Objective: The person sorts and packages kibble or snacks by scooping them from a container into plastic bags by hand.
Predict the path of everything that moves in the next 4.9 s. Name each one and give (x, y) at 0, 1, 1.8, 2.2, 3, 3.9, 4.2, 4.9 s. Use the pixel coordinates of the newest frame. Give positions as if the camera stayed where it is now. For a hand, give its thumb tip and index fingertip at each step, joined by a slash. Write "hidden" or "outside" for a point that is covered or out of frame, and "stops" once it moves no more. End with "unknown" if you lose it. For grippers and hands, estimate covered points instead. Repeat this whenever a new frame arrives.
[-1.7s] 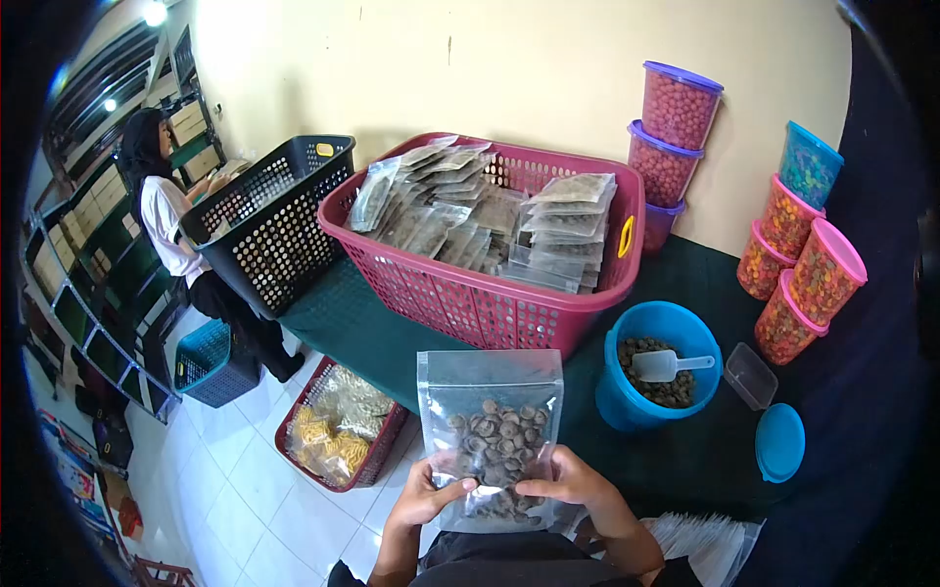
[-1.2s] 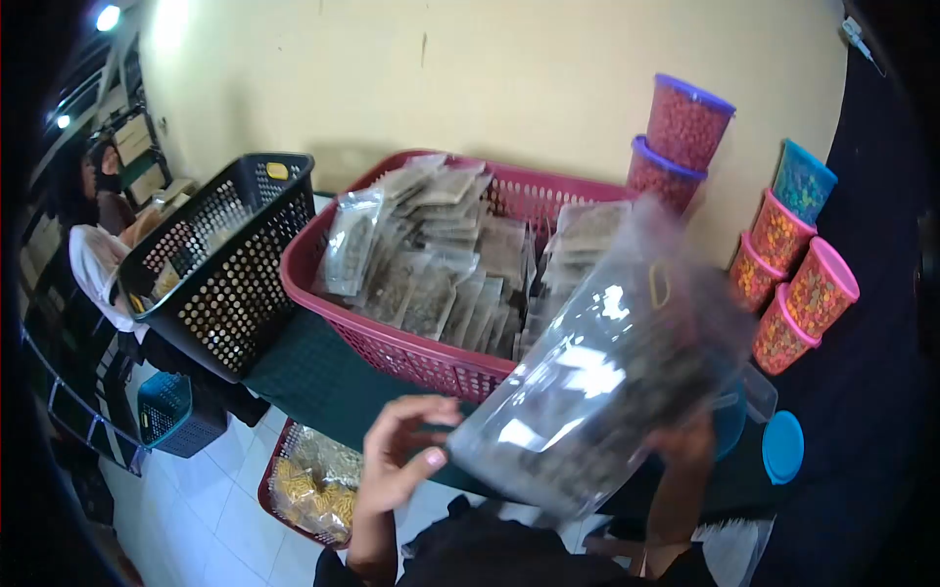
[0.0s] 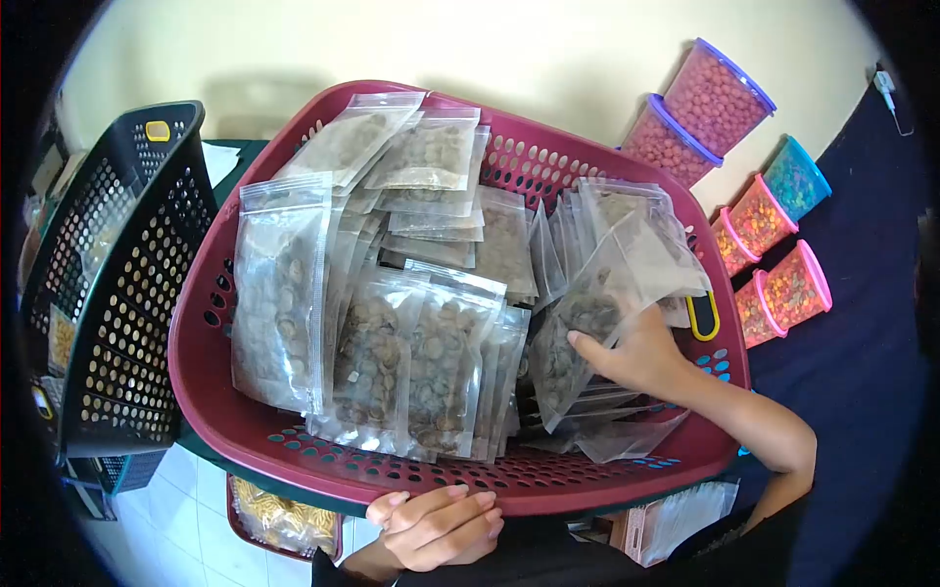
clear zip bag filled with brown kibble: (599, 305) (570, 315) (557, 327) (552, 327) (548, 321) (566, 348) stops
maroon basket of filled bags: (458, 301) (461, 309) (461, 306) (461, 307) (465, 308) (493, 299) (492, 286) (487, 289)
left hand: (488, 515)/(493, 518) (491, 515)/(493, 521) (489, 516)/(484, 518) (491, 514)/(485, 519) (489, 531)/(485, 504) (560, 585)/(559, 536) (614, 363)/(571, 350) (551, 331)/(547, 336)
right hand: (581, 341)/(589, 298) (584, 283)/(594, 265) (565, 367)/(573, 362) (552, 376)/(559, 373) (549, 358)/(555, 355) (677, 486)/(688, 463) (683, 486)/(690, 465) (673, 484)/(685, 467)

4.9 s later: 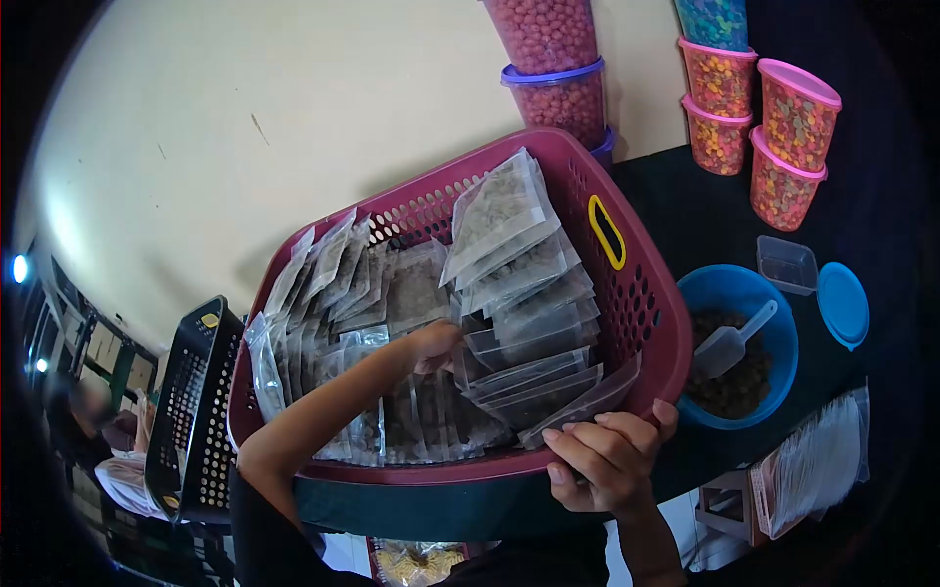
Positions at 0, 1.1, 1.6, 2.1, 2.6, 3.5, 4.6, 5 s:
bunch of filled kibble bags: (507, 235) (513, 225) (538, 221) (548, 218) (544, 220) (533, 216) stops
left hand: (469, 338)/(482, 342) (478, 192)/(506, 211) (497, 186)/(520, 211) (509, 172)/(529, 189) (521, 195)/(485, 200) (226, 524)/(209, 503) (441, 504)/(384, 496) outside
right hand: (545, 465)/(551, 442) (545, 460)/(550, 442) (548, 459)/(552, 442) (547, 461)/(551, 443) (549, 462)/(553, 440) (553, 467)/(555, 443) (624, 509)/(623, 502) (715, 491)/(696, 483)

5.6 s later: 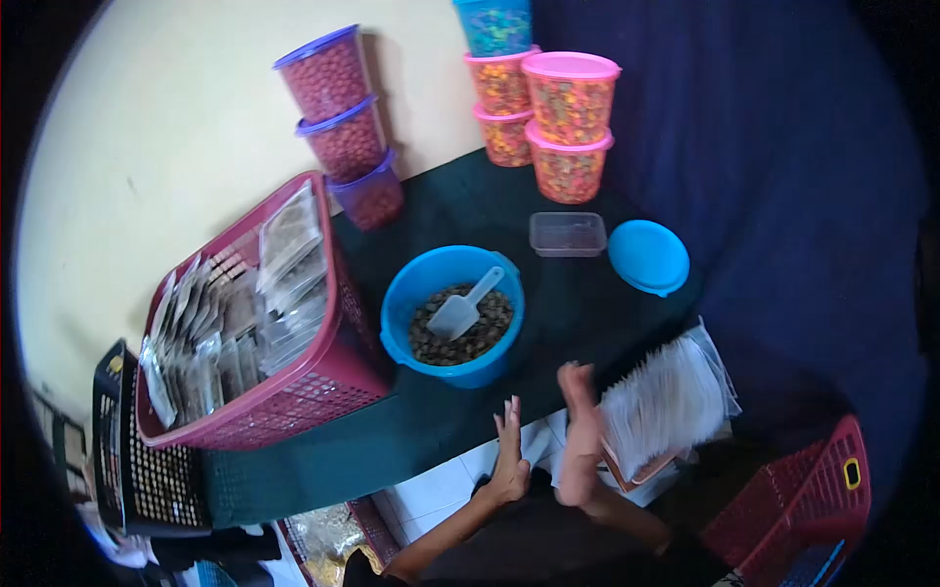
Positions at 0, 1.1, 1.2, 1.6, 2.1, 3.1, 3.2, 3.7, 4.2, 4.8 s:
left hand: (529, 464)/(512, 406) (513, 430)/(519, 405) (516, 428)/(522, 401) (588, 473)/(602, 427) (632, 422)/(636, 389) (535, 426)/(534, 394) (529, 431)/(528, 401) (562, 422)/(560, 391) (634, 424)/(633, 419) (676, 375)/(675, 359)
right hand: (588, 453)/(568, 382) (583, 485)/(561, 510) (587, 484)/(564, 506) (602, 449)/(577, 440) (688, 416)/(700, 408) (705, 409)/(707, 405) (705, 413)/(706, 407) (707, 388)/(709, 380) (690, 416)/(696, 407) (673, 438)/(678, 430)

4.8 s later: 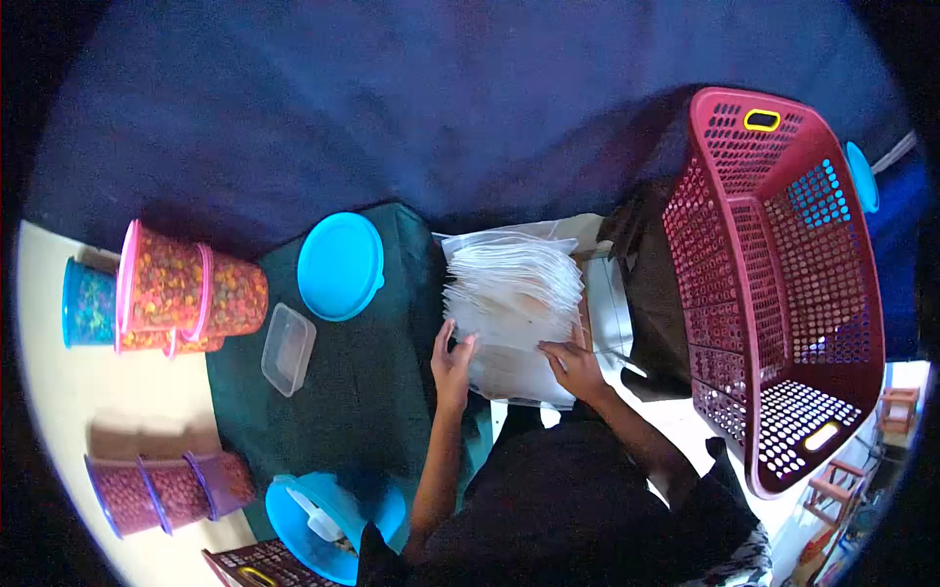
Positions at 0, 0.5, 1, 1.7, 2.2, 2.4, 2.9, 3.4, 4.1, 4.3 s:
empty clear zip bag: hidden hidden hidden (498, 403) (501, 404) (502, 402) (498, 398) (450, 382) (485, 251) (498, 230)
left hand: (467, 341)/(452, 321) (464, 316)/(457, 306) (495, 395)/(482, 391) (500, 427)/(494, 414) (504, 423)/(500, 413) (505, 421)/(501, 412) (496, 412)/(495, 401) (468, 416)/(448, 400) (463, 415)/(444, 415) (470, 420)/(453, 422)
right hand: (549, 357)/(543, 346) (542, 347)/(536, 338) (515, 403)/(510, 396) (533, 348)/(523, 346) (529, 346)/(528, 342) (526, 345)/(527, 341) (526, 335)/(522, 330) (515, 355)/(510, 322) (541, 273)/(529, 256) (542, 264)/(533, 254)

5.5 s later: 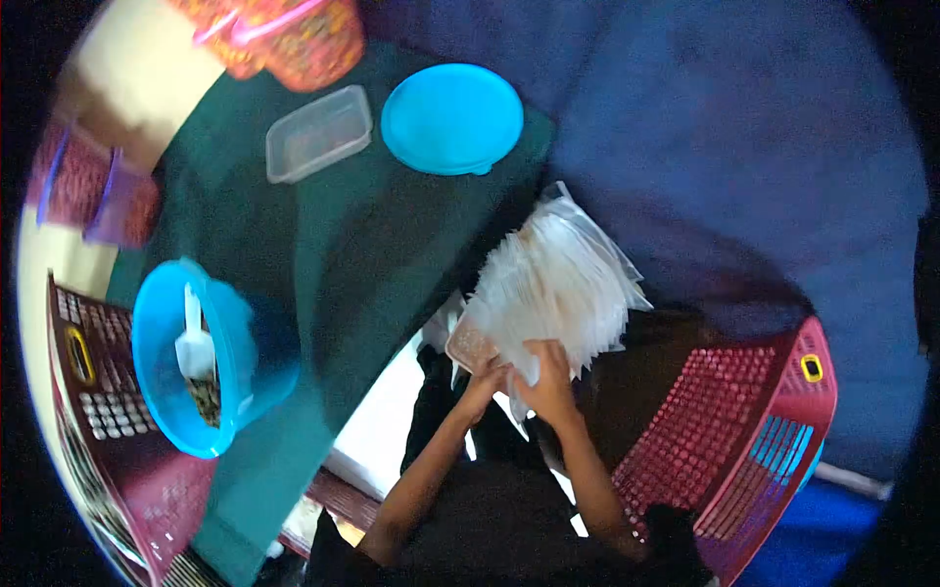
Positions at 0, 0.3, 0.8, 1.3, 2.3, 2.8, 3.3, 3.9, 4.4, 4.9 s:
empty clear zip bag: (521, 360) (521, 356) (521, 352) (522, 351) (485, 423) (410, 506) outside outside (255, 557) (223, 518)
left hand: (505, 363)/(482, 340) (503, 345)/(501, 327) (461, 370)/(468, 360) (485, 351)/(490, 348) (389, 451)/(405, 414) (388, 537)/(388, 532) outside outside (310, 577)/(231, 556) (285, 543)/(179, 522)
right hand: (521, 369)/(534, 340) (522, 356)/(527, 345) (554, 344)/(555, 340) (562, 344)/(555, 339) (537, 413)/(521, 408) (423, 466)/(425, 449) outside outside/(301, 586) (269, 558)/(263, 547) (195, 501)/(190, 484)

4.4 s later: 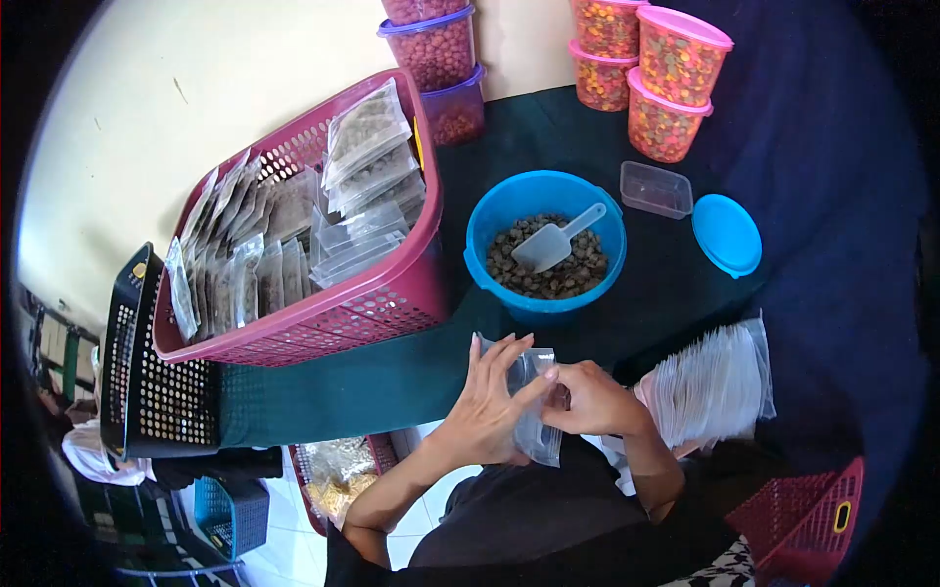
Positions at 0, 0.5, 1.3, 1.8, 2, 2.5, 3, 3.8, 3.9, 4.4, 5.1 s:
empty clear zip bag: (521, 399) (549, 344) (498, 347) (442, 346) (429, 355) (438, 364) (453, 353) (418, 386) (385, 416) (374, 309) (387, 291)
translucent plastic scoop: (552, 242) (552, 242) (576, 233) (564, 346) (537, 364) (482, 392) (498, 376) (455, 402) (439, 437) (458, 339) (427, 314)
left hand: (527, 455)/(559, 369) (566, 402)/(495, 316) (535, 406)/(438, 332) (477, 413)/(394, 325) (457, 422)/(391, 327) (450, 435)/(431, 337) (485, 420)/(495, 322) (426, 454)/(398, 416) (420, 478)/(366, 450) (432, 338)/(400, 325) (455, 372)/(435, 332)
right hand: (544, 406)/(544, 394) (581, 306)/(580, 294) (613, 205)/(616, 211) (607, 318)/(616, 312) (573, 346)/(582, 335) (488, 387)/(511, 382) (501, 377)/(515, 366) (497, 393)/(484, 378) (488, 414)/(470, 397) (510, 356)/(499, 340) (480, 364)/(470, 381)

